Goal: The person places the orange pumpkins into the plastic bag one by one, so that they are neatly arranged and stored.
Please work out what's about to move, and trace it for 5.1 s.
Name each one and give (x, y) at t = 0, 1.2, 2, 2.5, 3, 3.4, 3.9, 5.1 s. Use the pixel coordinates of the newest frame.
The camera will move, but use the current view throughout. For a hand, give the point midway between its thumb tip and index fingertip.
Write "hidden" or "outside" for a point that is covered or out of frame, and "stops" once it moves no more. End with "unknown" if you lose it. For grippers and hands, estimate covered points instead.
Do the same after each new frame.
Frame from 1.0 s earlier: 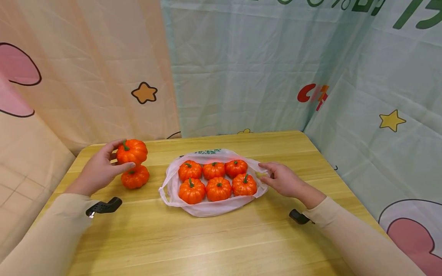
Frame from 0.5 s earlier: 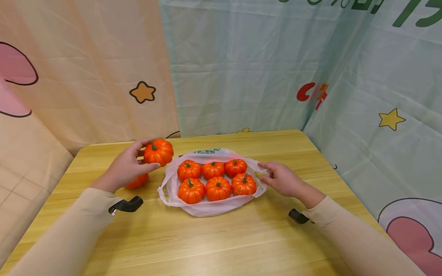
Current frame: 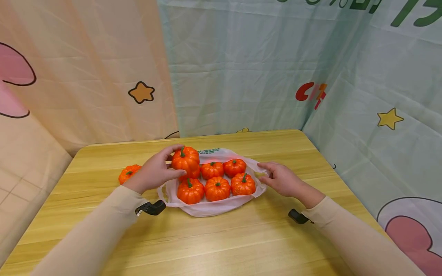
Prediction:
small orange pumpkin: (186, 160) (202, 170) stops
left hand: (183, 159) (202, 169) (201, 169) (199, 168) (198, 168) (184, 161) (142, 162) (131, 174)

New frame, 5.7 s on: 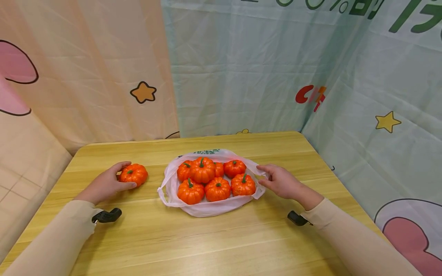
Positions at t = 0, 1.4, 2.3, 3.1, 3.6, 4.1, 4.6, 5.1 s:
small orange pumpkin: (134, 176) (152, 155) (208, 152) (234, 167) (235, 169) stops
left hand: (131, 174) (150, 152) (205, 151) (232, 165) (232, 168) stops

